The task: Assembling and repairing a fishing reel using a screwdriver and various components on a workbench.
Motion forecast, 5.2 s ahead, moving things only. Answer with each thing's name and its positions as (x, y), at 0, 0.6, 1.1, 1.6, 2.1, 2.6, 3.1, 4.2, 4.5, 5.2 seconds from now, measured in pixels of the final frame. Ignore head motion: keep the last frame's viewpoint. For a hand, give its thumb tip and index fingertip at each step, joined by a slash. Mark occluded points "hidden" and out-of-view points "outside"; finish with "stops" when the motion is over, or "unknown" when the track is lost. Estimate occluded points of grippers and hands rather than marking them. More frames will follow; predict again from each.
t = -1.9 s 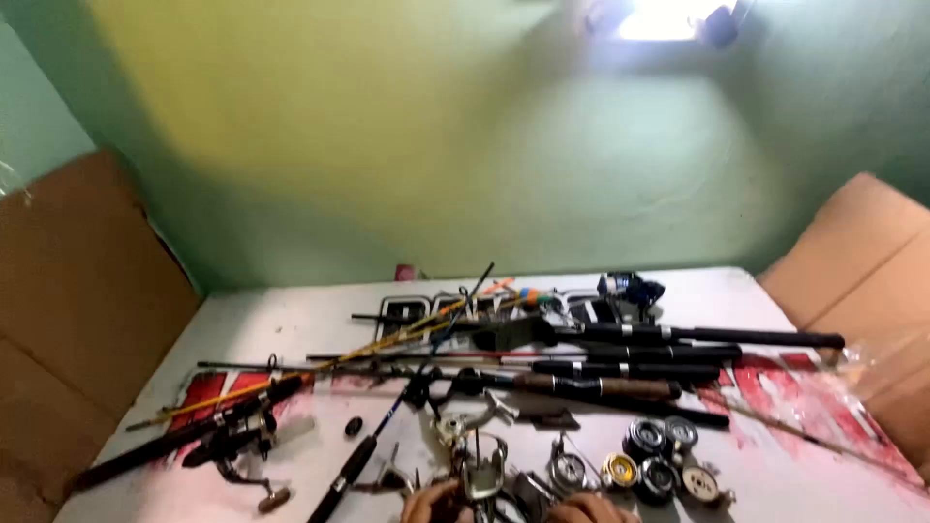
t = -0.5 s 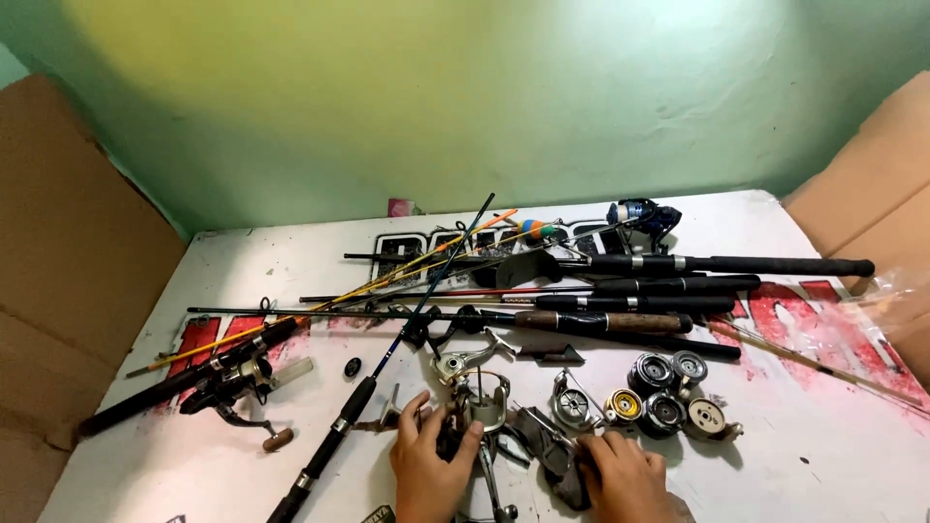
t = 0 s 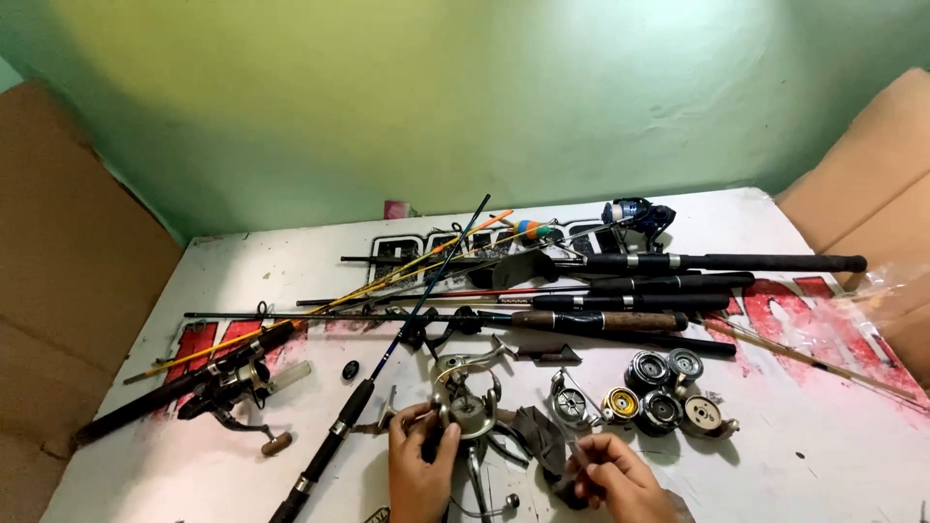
silver spinning reel body: (465, 415) (464, 411) (469, 421) (452, 430) (476, 421) (479, 425) (472, 419) (477, 421) (481, 416) (483, 406)
slim metal screwdriver: (580, 458) (562, 427) (550, 410) (527, 420) (523, 417) (534, 421) (565, 437) (578, 441) (582, 441) (569, 426)
left hand: (456, 431)/(450, 423) (445, 423)/(450, 403) (450, 429)/(461, 406) (425, 422)/(455, 421) (461, 431)/(473, 408) (459, 429)/(476, 424) (451, 420)/(465, 413) (456, 423)/(471, 418) (464, 428)/(465, 433) (470, 416)/(474, 402)
right hand: (596, 474)/(574, 452) (548, 445)/(544, 447) (523, 432)/(524, 396) (508, 448)/(501, 423) (492, 450)/(495, 409) (525, 444)/(512, 414) (574, 463)/(563, 429) (582, 460)/(566, 437) (592, 461)/(579, 437) (581, 436)/(579, 426)

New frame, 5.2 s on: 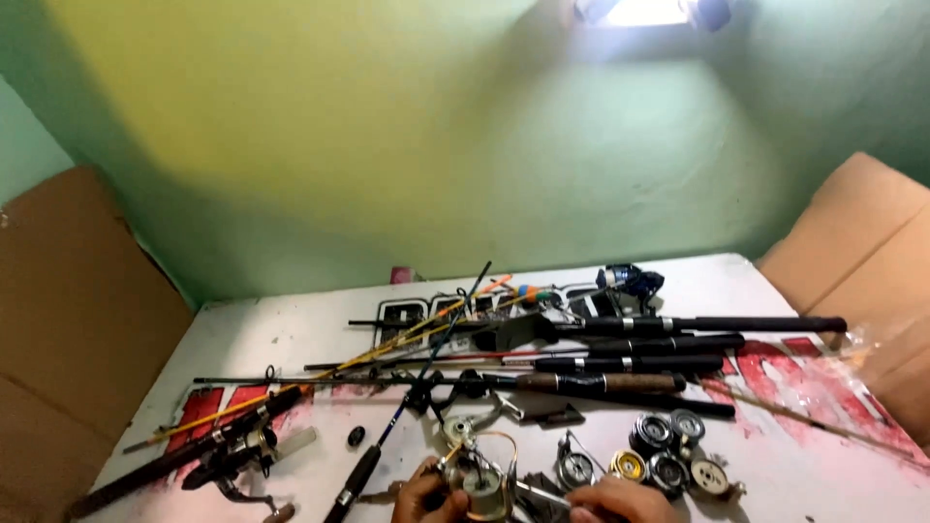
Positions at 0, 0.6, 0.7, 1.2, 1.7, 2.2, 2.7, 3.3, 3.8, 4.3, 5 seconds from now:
silver spinning reel body: (478, 487) (476, 496) (476, 494) (476, 502) (476, 505) (505, 502) (511, 499) (504, 502) (503, 499) (468, 502) (470, 510)
slim metal screwdriver: (562, 501) (561, 506) (561, 506) (560, 509) (556, 515) (555, 479) (574, 474) (563, 480) (556, 481) (550, 493) outside
left hand: (464, 498)/(469, 482) (463, 502)/(465, 487) (462, 502)/(463, 490) (463, 507)/(465, 497) (462, 511)/(463, 494) (494, 509)/(494, 497) (481, 490)/(437, 442) (464, 486)/(498, 499) outside/(487, 457) (450, 503)/(479, 487) (457, 514)/(469, 474)
right hand: (577, 517)/(575, 506) (577, 519)/(562, 508) outside/(562, 505) outside/(565, 515) outside/(558, 516) outside/(527, 491) (549, 501)/(539, 495) (533, 512)/(526, 494) (526, 513)/(526, 494) outside/(554, 502) outside

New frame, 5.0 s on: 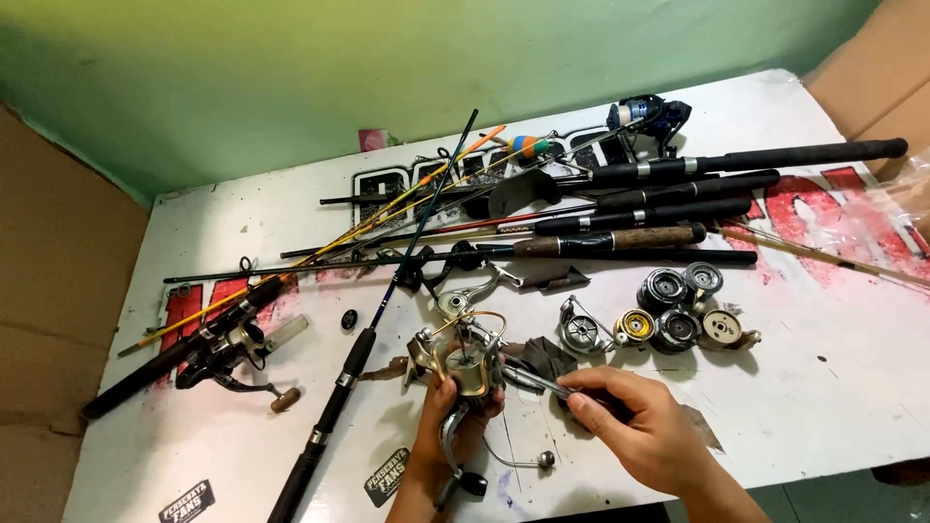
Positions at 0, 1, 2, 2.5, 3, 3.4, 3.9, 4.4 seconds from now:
silver spinning reel body: (465, 373) (460, 366) (453, 334) (458, 345) (465, 347) stops
slim metal screwdriver: (557, 389) (550, 386) (543, 349) (547, 359) (551, 361) (554, 362) (549, 355) (536, 348)
left hand: (451, 380)/(463, 339) (443, 377)/(461, 363) (441, 344)/(463, 326) (448, 354)/(459, 328) (456, 361)/(457, 326) (466, 369)/(463, 326) stops
right hand: (576, 404)/(559, 390) (569, 407)/(558, 388) (551, 357)/(543, 353) (544, 377)/(546, 360) (553, 373)/(551, 360) (553, 377)/(554, 362) (546, 369)/(550, 353) (547, 361)/(541, 344)

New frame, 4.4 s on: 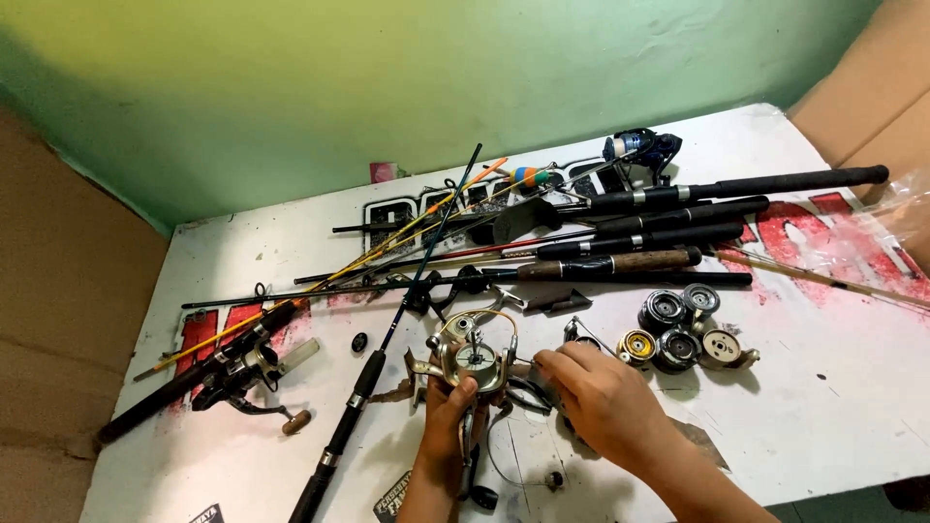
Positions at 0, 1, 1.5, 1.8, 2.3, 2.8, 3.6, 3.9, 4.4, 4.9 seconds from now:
silver spinning reel body: (475, 369) (479, 370) (481, 370) (485, 373) (484, 366) (497, 368) (509, 371) (506, 374) (479, 349) (488, 356)
left hand: (473, 388)/(464, 346) (480, 390)/(470, 351) (483, 391)/(473, 350) (485, 393)/(477, 351) (485, 388)/(474, 346) (488, 394)/(484, 337) (490, 383)/(495, 355) (486, 374)/(494, 357) (463, 363)/(463, 334) (486, 378)/(492, 366)
right hand: (548, 377)/(542, 360) (543, 380)/(541, 354) (538, 379)/(540, 368) (549, 381)/(543, 371) (547, 368)/(546, 358) (526, 379)/(515, 349) (545, 377)/(532, 342) (542, 374)/(524, 341) (557, 391)/(549, 369) (525, 382)/(515, 333)

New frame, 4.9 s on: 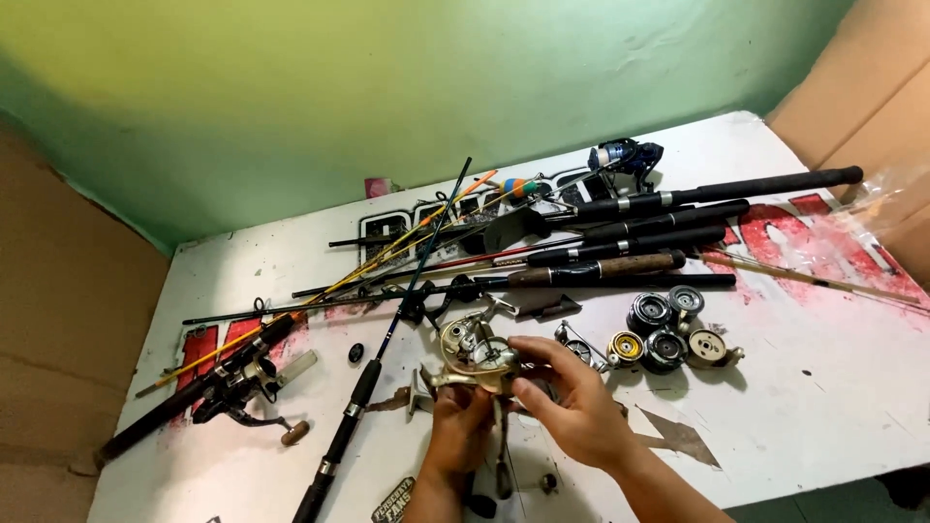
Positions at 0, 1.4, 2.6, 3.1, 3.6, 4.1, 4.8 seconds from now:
left hand: (482, 390)/(488, 378) (491, 394)/(477, 381) (489, 383)/(476, 377) (494, 385)/(485, 380) (486, 390)/(468, 376) (489, 386)/(477, 380) (485, 387)/(472, 374)
right hand: (517, 391)/(507, 343) (532, 385)/(533, 336) (547, 389)/(545, 344) (532, 377)/(530, 332) (552, 396)/(564, 412) (530, 392)/(532, 341) (568, 392)/(567, 393)

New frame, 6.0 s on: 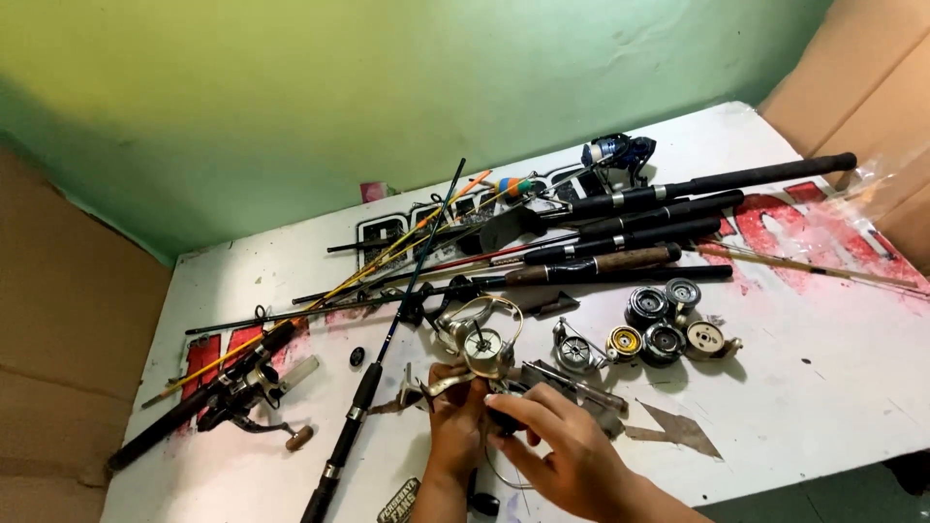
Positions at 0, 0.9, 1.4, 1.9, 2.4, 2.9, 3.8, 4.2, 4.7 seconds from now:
silver spinning reel body: (480, 356) (467, 353) (492, 363) (476, 354) (482, 361) (478, 368) (481, 368) (473, 373) (484, 385)
black and silver reel spool: (663, 343) (663, 343) (663, 343) (663, 343) (663, 343) (669, 345) (552, 328) (530, 325) (502, 323)
left hand: (478, 382)/(464, 375) (467, 382)/(456, 371) (487, 389)/(471, 379) (484, 381)/(470, 381) (472, 392)/(464, 364) (466, 388)/(469, 367) (454, 382)/(472, 357) (452, 387)/(470, 355) (464, 396)/(473, 360)
right hand: (500, 440)/(491, 402) (484, 491)/(506, 462) (523, 377)/(521, 336) (559, 389)/(557, 379) (645, 355)/(641, 322) (654, 368)/(655, 322) (591, 306)/(559, 296) (571, 303)/(547, 288) (525, 318)/(510, 290)

